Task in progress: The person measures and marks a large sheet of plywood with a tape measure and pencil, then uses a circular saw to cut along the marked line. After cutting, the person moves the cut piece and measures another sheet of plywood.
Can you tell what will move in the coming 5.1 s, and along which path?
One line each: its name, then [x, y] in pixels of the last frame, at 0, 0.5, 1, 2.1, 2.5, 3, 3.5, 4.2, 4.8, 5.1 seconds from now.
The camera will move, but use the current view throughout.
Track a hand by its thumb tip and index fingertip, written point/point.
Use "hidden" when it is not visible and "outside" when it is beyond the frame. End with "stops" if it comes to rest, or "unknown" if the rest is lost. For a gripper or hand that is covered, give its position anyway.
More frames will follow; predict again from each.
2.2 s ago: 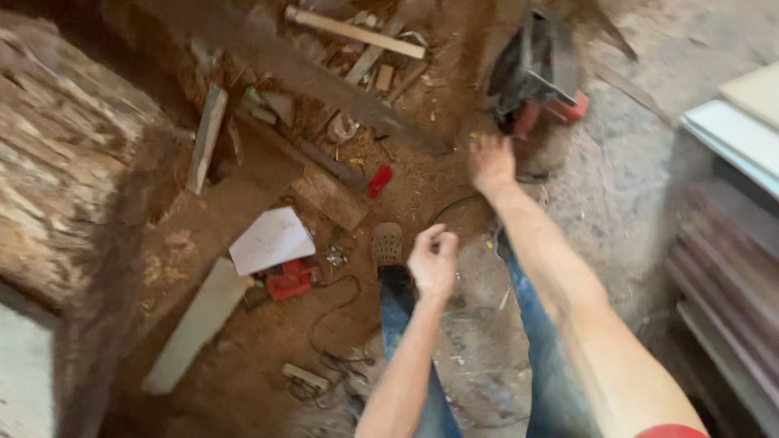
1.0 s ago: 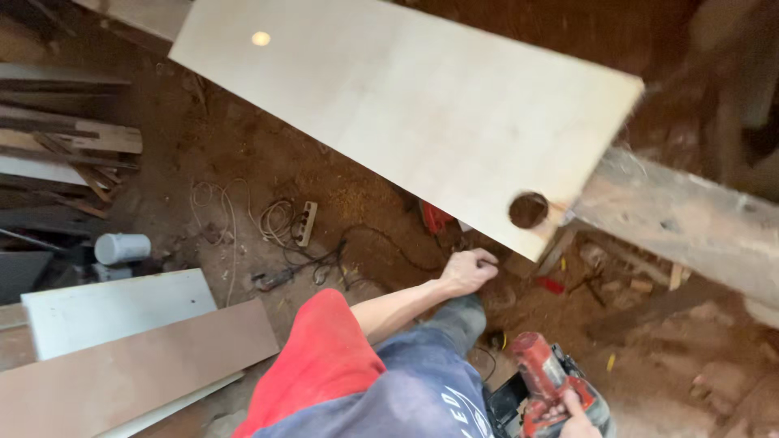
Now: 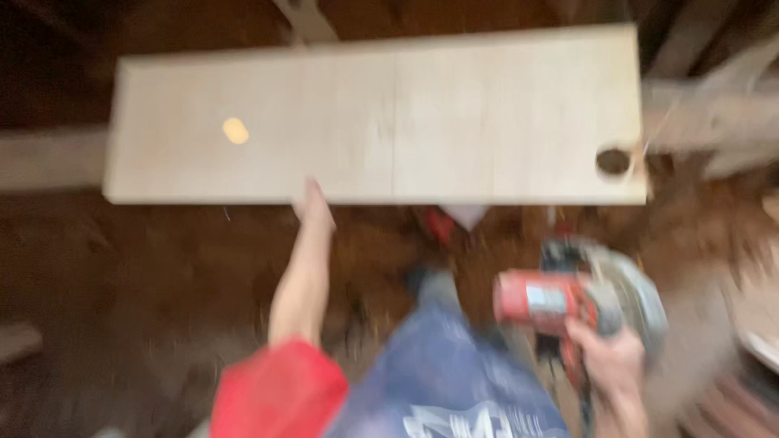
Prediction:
red and grey circular saw: [582, 307] [515, 278] [441, 282] [443, 274] [447, 268] [443, 263] [443, 258] [442, 241] [439, 222] [436, 210]
large pale plywood panel: [286, 125] [322, 126] [317, 148] [340, 148] [345, 144] [346, 147] [344, 147] [343, 141] [339, 136] [332, 133]
plywood piece with a round hole: [517, 118] [557, 143] [497, 184] [451, 153] [460, 154] [461, 159] [464, 160] [472, 158] stops
left hand: [319, 157]/[324, 174] [364, 180]/[366, 185] [344, 211]/[350, 220] [351, 217]/[378, 234] [362, 223]/[385, 237] [365, 226]/[388, 235] [368, 229]/[388, 234] [371, 226]/[389, 223] [366, 216]/[376, 204] [379, 222]/[378, 215]
right hand: [578, 315]/[586, 302] [496, 302]/[505, 296] [410, 314]/[427, 294] [371, 294]/[385, 280] [368, 277]/[389, 272] [369, 279]/[386, 267] [372, 276]/[388, 256] [370, 259]/[386, 242] [366, 235]/[383, 221] [369, 219]/[383, 206]

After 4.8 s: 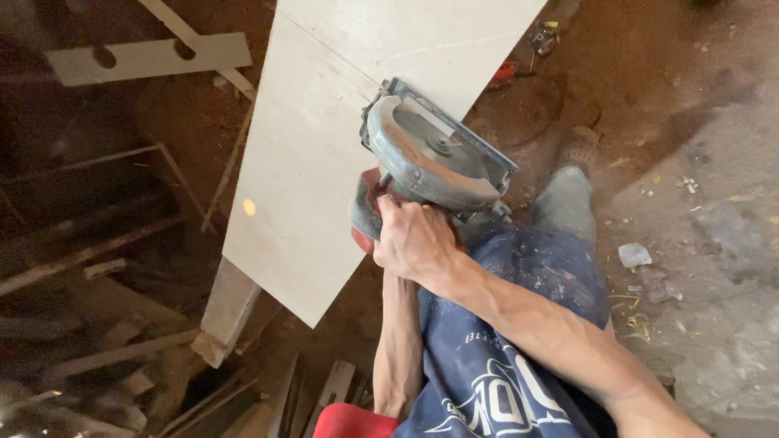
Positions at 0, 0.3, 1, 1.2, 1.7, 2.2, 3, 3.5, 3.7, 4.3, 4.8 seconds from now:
red and grey circular saw: [428, 156] [416, 148] [391, 137] [403, 158] [416, 189] [399, 178] [369, 163] [353, 159] [350, 161] [342, 164] [328, 181]
large pale plywood panel: [310, 164] [301, 168] [286, 183] [297, 198] [321, 227] [308, 226] [303, 233] [304, 246] [304, 246] [300, 233] [282, 234]
plywood piece with a round hole: [420, 36] [418, 30] [423, 26] [453, 29] [484, 63] [483, 55] [507, 23] outside outside outside [505, 29]
left hand: [380, 209]/[384, 185] [399, 199]/[397, 189] [391, 206]/[398, 207] [426, 218]/[426, 224] [444, 233]/[443, 240] [417, 236]/[422, 229] [427, 243]/[429, 232] [424, 234]/[428, 232] [428, 235]/[431, 230] [416, 240]/[415, 238] [385, 231]/[388, 232]
right hand: [381, 236]/[386, 205] [370, 221]/[373, 194] [344, 202]/[354, 178] [353, 221]/[364, 200] [375, 261]/[380, 228] [363, 251]/[367, 217] [339, 224]/[342, 197] [331, 218]/[333, 189] [325, 217]/[328, 188] [314, 217]/[321, 188] [299, 212]/[303, 191]

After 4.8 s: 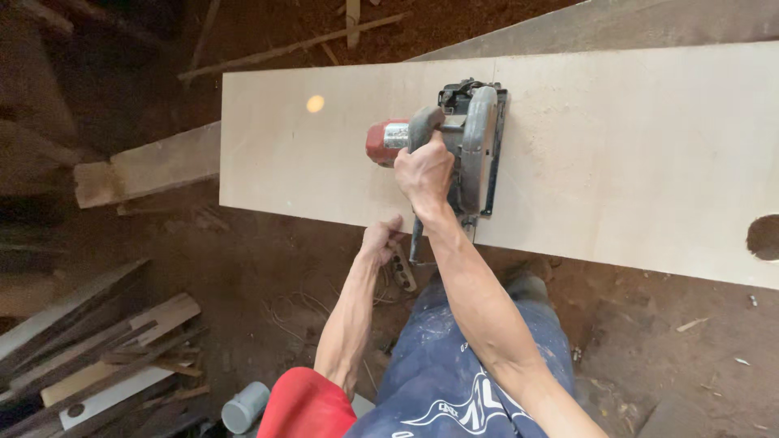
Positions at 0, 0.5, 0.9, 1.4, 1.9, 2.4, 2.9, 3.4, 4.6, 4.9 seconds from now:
red and grey circular saw: [453, 144] [438, 125] [453, 135] [457, 140] [455, 141] [442, 159] [437, 170] [443, 163] [448, 148] [451, 142]
large pale plywood panel: [341, 148] [342, 107] [369, 107] [362, 105] [361, 100] [364, 94] [356, 103] [354, 99] stops
plywood piece with a round hole: [645, 158] [567, 186] [572, 187] [581, 191] [558, 185] [524, 220] [512, 242] [516, 238] [534, 222] [537, 220]
left hand: [399, 218]/[399, 221] [379, 219]/[382, 216] [391, 187]/[406, 197] [303, 171]/[314, 179] [440, 66]/[446, 29] [433, 107]/[461, 55] [437, 110]/[465, 60] [439, 101]/[463, 55] [443, 95]/[462, 59] [444, 91]/[463, 60]
right hand: [409, 146]/[422, 133] [391, 142]/[407, 135] [392, 139]/[421, 125] [396, 142]/[419, 129] [395, 142]/[419, 128] [379, 150]/[410, 142] [377, 147]/[403, 141] [381, 141]/[407, 135] [383, 129]/[424, 122] [386, 123]/[427, 118]

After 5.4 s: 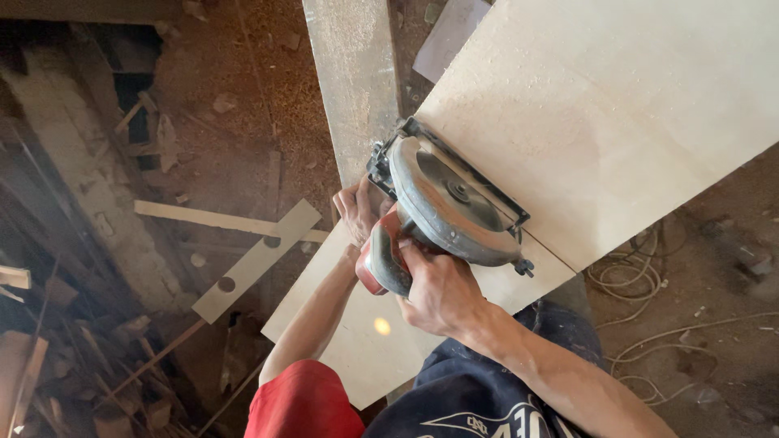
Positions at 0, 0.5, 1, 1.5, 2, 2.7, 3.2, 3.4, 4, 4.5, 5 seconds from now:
red and grey circular saw: [441, 209] [436, 205] [431, 198] [424, 192] [385, 165] [638, 186] outside outside outside stops
large pale plywood panel: [383, 307] [385, 305] [384, 302] [383, 303] [394, 299] [368, 266] [385, 272] stops
plywood piece with a round hole: [596, 116] [596, 109] [593, 106] [591, 106] [554, 65] [554, 65] [554, 65] [554, 65] [570, 52] [576, 72] [642, 86]
left hand: [395, 199]/[369, 174] [392, 197]/[368, 174] [410, 218]/[369, 177] [408, 221]/[384, 181] [380, 209]/[364, 180] [457, 206]/[425, 184] [686, 103]/[674, 104] [718, 40]/[704, 57] [591, 62]/[560, 55] [568, 58]/[541, 53] [637, 169]/[622, 157]
right hand: [401, 289]/[402, 234] [395, 281]/[398, 231] [390, 275]/[393, 230] [382, 270]/[385, 221] [341, 244]/[343, 210] [620, 242]/[650, 199] outside outside [737, 20]/[738, 20] [671, 80]/[681, 70] outside/[672, 15]

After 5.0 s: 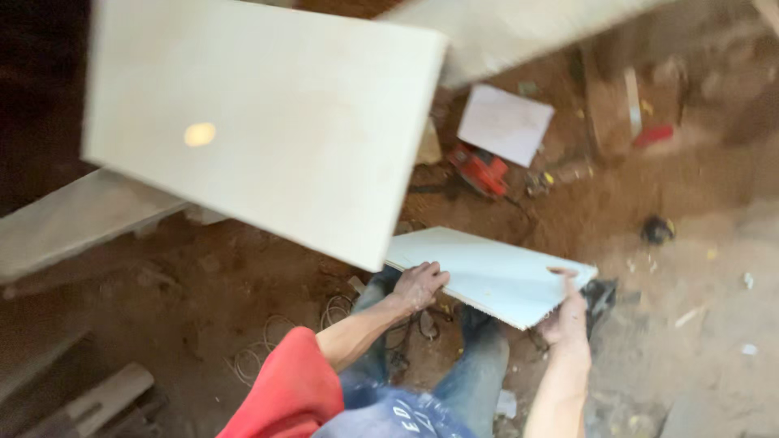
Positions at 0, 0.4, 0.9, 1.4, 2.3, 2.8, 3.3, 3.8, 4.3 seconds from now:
plywood piece with a round hole: [493, 274] [379, 275] [283, 358] [178, 351] [70, 372] [45, 388] [39, 434] [39, 434] hidden
left hand: [431, 294]/[438, 281] [318, 326]/[315, 322] [273, 405]/[280, 386] [185, 400]/[192, 386] [103, 401]/[115, 385] outside outside outside [86, 437]/[96, 427]
right hand: [570, 276]/[543, 273] [419, 292]/[419, 272] [289, 356]/[291, 352] [167, 364]/[173, 359] [27, 408]/[42, 402] [31, 416]/[41, 410] outside outside outside

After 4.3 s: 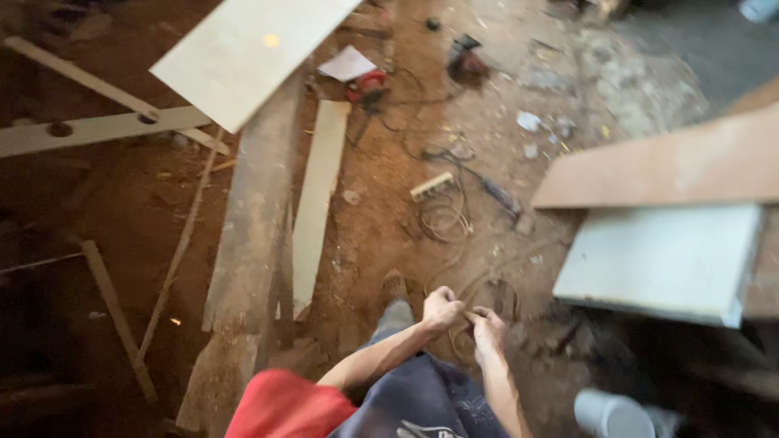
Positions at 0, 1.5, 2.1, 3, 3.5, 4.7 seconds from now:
large pale plywood panel: [256, 43] [300, 49] [345, 38] [513, 88] [480, 50] outside
left hand: [458, 305]/[453, 304] [247, 111]/[245, 116] [283, 15]/[287, 7] [503, 45]/[510, 45] [469, 12]/[470, 17] outside
right hand: [469, 312]/[470, 307] [287, 83]/[293, 92] [364, 47]/[364, 55] [534, 115]/[521, 117] [521, 65]/[510, 67] outside

